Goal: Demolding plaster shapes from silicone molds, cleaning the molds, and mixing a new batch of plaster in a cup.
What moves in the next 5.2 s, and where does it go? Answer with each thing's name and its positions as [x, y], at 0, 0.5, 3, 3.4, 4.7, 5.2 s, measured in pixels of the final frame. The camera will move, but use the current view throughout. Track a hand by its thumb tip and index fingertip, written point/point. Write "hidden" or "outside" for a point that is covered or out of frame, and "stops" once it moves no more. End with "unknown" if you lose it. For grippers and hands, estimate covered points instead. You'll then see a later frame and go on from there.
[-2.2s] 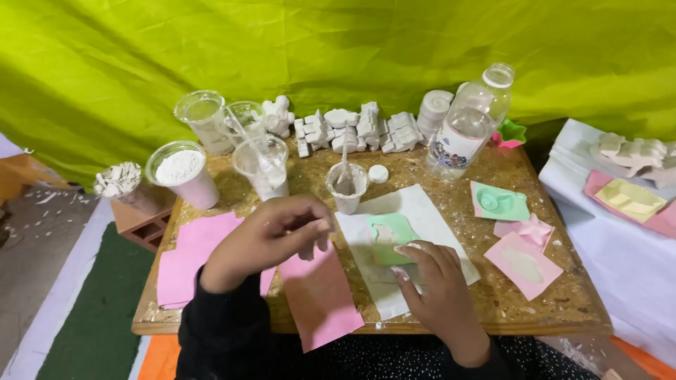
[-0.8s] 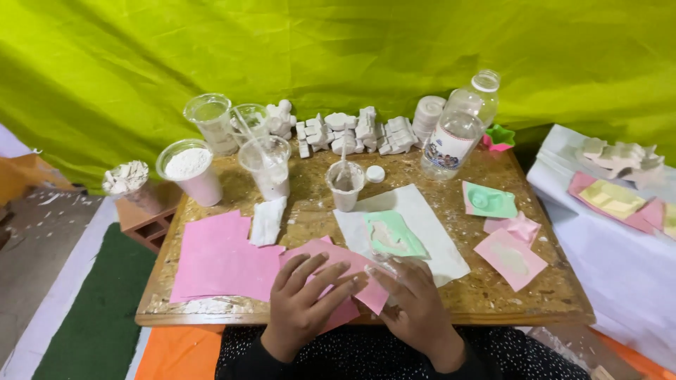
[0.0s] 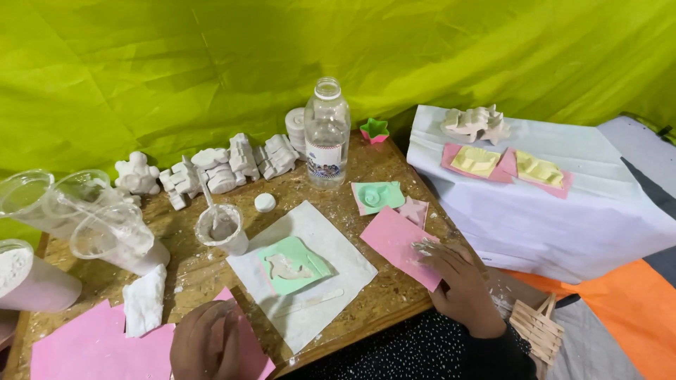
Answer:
plaster-smudged pink paper sheet: [249, 343] [249, 343] [249, 343] [249, 343] [244, 324] [341, 263]
clean pink paper sheet: [402, 246] [400, 245] [587, 197] [604, 189] hidden hidden
right hand: [438, 280]/[416, 259] [440, 274]/[400, 249] [610, 186]/[624, 184] [490, 204]/[490, 208] [331, 318]/[328, 266] [358, 271]/[361, 291]

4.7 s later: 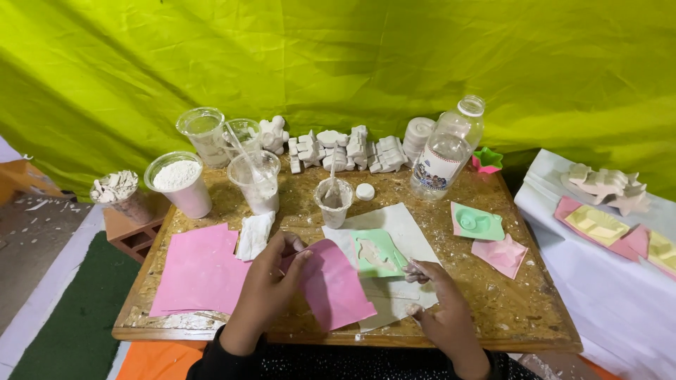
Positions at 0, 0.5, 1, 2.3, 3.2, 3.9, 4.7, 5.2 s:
plaster-smudged pink paper sheet: [331, 283] [421, 268] [462, 246] [409, 337] [472, 248] [425, 302] [438, 285] [463, 264]
green dolphin silicone mold: [377, 253] [377, 253] [382, 253] [383, 274] [381, 273] [378, 270] [382, 275] [383, 276]
left hand: [308, 252]/[302, 257] [349, 246]/[349, 242] [361, 274]/[367, 269] [355, 254]/[356, 240] [347, 250]/[359, 247] [345, 253]/[356, 250] [344, 253]/[356, 249] [351, 256]/[353, 252]
right hand: [413, 307]/[416, 263] [443, 280]/[440, 299] [482, 282]/[492, 318] [461, 325]/[452, 300] [494, 278]/[497, 304] [461, 315]/[456, 316] [462, 294]/[468, 271] [473, 290]/[473, 263]

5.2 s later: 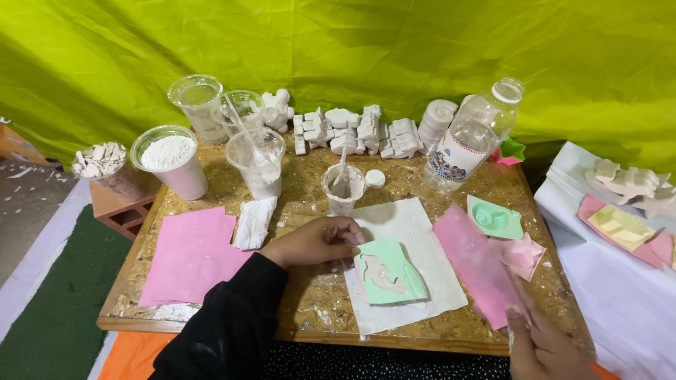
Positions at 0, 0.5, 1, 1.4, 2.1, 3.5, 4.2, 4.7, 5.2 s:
plaster-smudged pink paper sheet: [477, 264] [431, 314] [462, 250] [440, 258] [438, 250] [448, 246] [450, 252] [400, 348] [433, 281]
right hand: [488, 293]/[488, 263] [488, 314]/[495, 296] [483, 293]/[487, 271] [466, 306]/[465, 271] [459, 304]/[455, 271] [470, 294]/[476, 264] [475, 295]/[473, 264] [448, 348]/[426, 301] [478, 311]/[464, 282]

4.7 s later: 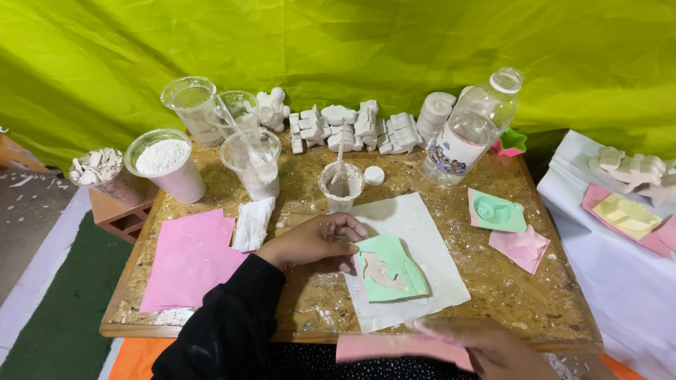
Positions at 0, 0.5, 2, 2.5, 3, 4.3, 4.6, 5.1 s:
plaster-smudged pink paper sheet: [401, 348] [435, 279] [463, 246] [433, 237] [454, 225] [446, 245] [421, 268] [407, 272]
right hand: [451, 347]/[426, 301] [482, 308]/[466, 279] [486, 281]/[473, 299] [459, 271]/[448, 258] [470, 268]/[473, 240] [461, 287]/[451, 279] [451, 295]/[450, 264] [448, 304]/[441, 277]

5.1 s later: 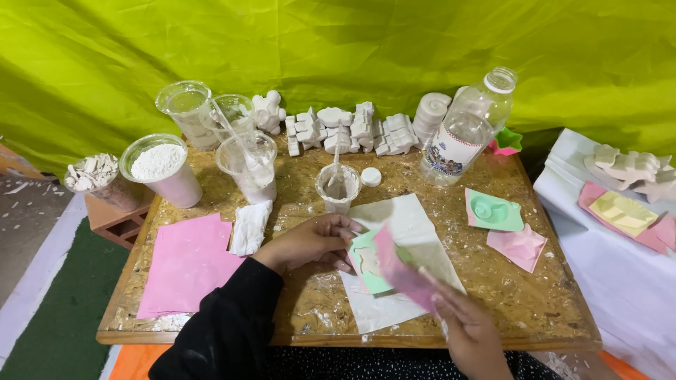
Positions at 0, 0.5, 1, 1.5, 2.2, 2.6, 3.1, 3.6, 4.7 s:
plaster-smudged pink paper sheet: [404, 271] [420, 295] [438, 240] [401, 336] [393, 343] [403, 318] [434, 247] [380, 336] [398, 307]
right hand: [445, 301]/[437, 275] [458, 299]/[444, 286] [457, 285]/[444, 289] [456, 312]/[436, 301] [448, 319]/[428, 301] [452, 308]/[436, 290] [456, 284]/[450, 295] [448, 317]/[424, 288] [439, 301]/[425, 289]

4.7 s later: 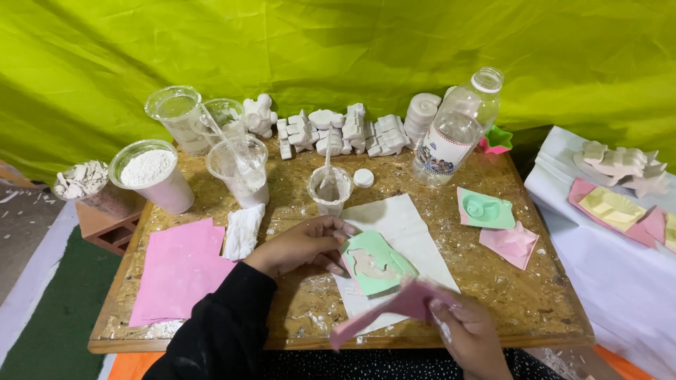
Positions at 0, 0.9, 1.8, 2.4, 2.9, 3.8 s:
plaster-smudged pink paper sheet: [393, 308] [426, 243] [378, 338] [446, 248] [358, 352] [425, 259]
right hand: [433, 301]/[420, 290] [458, 279]/[449, 276] [435, 320]/[428, 291] [461, 298]/[452, 310] [448, 356]/[418, 320] [454, 294]/[440, 283]

